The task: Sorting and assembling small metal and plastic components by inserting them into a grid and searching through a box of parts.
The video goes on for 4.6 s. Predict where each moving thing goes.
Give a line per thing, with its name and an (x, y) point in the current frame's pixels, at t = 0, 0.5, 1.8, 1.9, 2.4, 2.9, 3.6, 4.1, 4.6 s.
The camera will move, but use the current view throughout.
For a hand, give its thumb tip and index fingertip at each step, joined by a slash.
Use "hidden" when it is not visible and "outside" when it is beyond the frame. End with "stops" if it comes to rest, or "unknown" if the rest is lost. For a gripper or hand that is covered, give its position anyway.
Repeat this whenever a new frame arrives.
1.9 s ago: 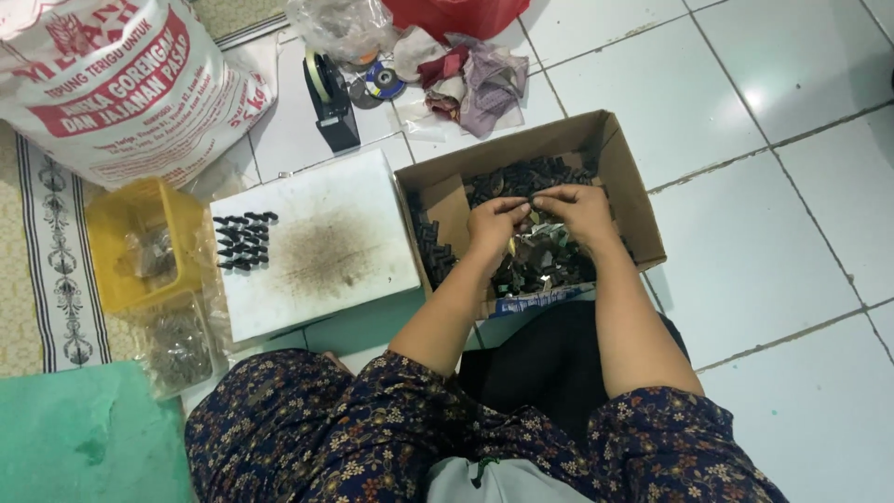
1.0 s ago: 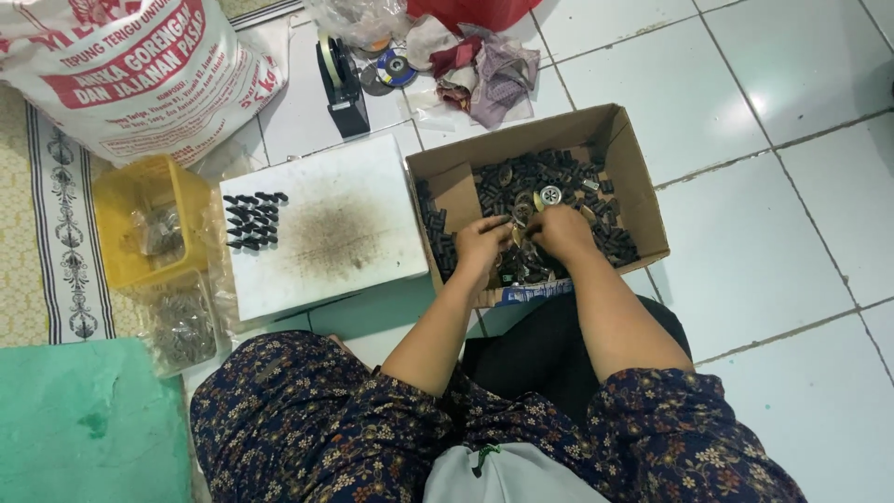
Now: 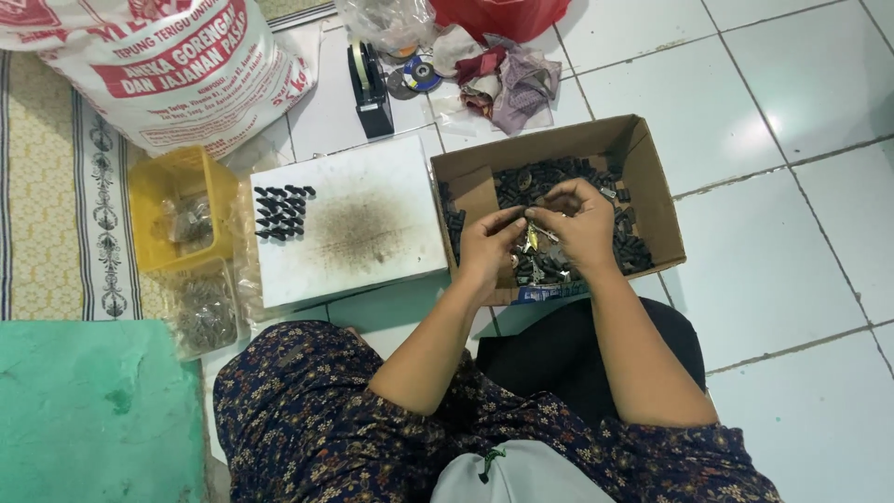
small black plastic part: (521, 214) (495, 236) (504, 257) (503, 256) (477, 240) (340, 261) (274, 235) (265, 214) (270, 212)
left hand: (526, 222)/(519, 211) (497, 245)/(489, 232) (502, 255)/(497, 245) (501, 256)/(497, 247) (476, 240)/(472, 231) (351, 260)/(353, 254) (303, 253)/(308, 247) (301, 245)/(304, 237) (303, 245)/(304, 236)
right hand: (532, 212)/(548, 198) (515, 235)/(513, 221) (515, 261)/(518, 246) (515, 261)/(518, 248) (490, 247)/(490, 229) (364, 268)/(364, 247) (308, 232)/(305, 220) (302, 213)/(300, 206) (306, 213)/(304, 203)

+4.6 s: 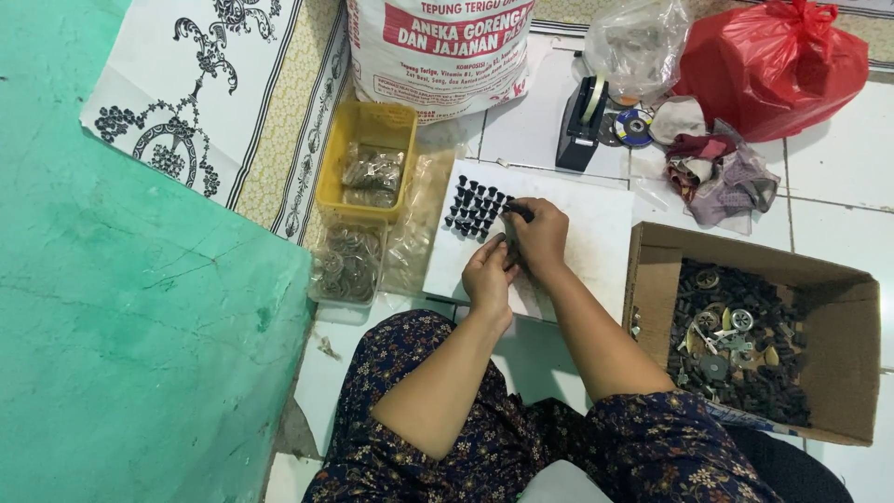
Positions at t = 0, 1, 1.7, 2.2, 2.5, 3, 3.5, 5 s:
small black plastic part: hidden hidden hidden hidden hidden (702, 356) (683, 326) (679, 321)
left hand: (507, 247)/(502, 236) (675, 315)/(675, 303) (698, 378)/(699, 369) (693, 374)/(701, 369) (693, 373)/(701, 368) (711, 373)/(713, 352) (687, 338)/(684, 320) (686, 333)/(676, 315)
right hand: (512, 216)/(515, 206) (685, 319)/(688, 305) (784, 375)/(771, 372) (772, 381)/(762, 386) (760, 377)/(755, 380) (707, 362)/(708, 353) (696, 357)/(693, 346) (712, 330)/(709, 323)

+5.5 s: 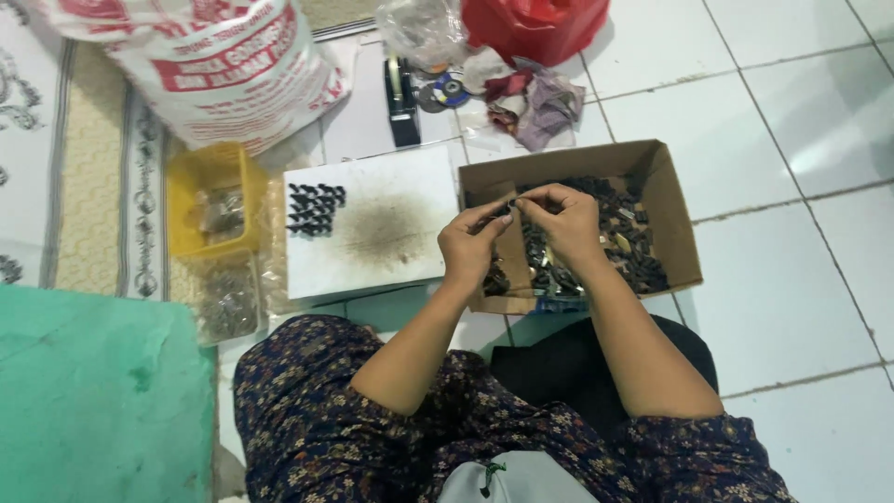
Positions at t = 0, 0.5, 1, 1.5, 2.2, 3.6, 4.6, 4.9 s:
small black plastic part: (508, 205) (430, 224) (424, 227) (432, 233) (436, 234) (339, 215) (332, 211) (332, 211)
left hand: (505, 219)/(499, 206) (438, 236)/(429, 221) (435, 238)/(426, 224) (440, 243)/(431, 228) (439, 241)/(431, 226) (349, 246)/(346, 234) (364, 242)/(361, 232) (439, 224)/(438, 210)
right hand: (520, 207)/(522, 200) (446, 221)/(445, 215) (437, 224)/(440, 219) (443, 235)/(443, 228) (439, 232)/(445, 229) (349, 217)/(348, 211) (375, 225)/(374, 218) (493, 216)/(491, 205)

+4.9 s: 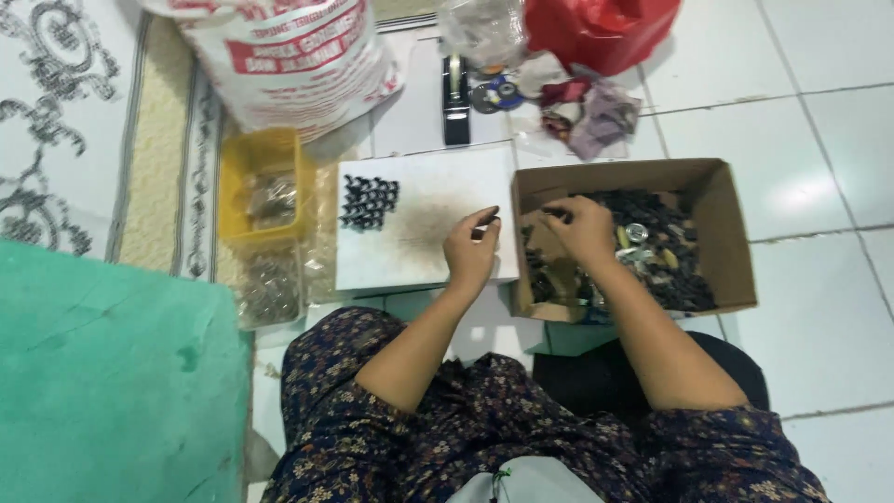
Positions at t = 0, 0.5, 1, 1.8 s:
small black plastic part: hidden hidden (653, 252) (585, 231)
left hand: (496, 224)/(495, 210) (624, 268)/(627, 259) (607, 273)/(612, 263) (592, 239)/(587, 223)
right hand: (549, 220)/(548, 209) (658, 268)/(660, 259) (648, 261)/(652, 255) (614, 267)/(610, 256)

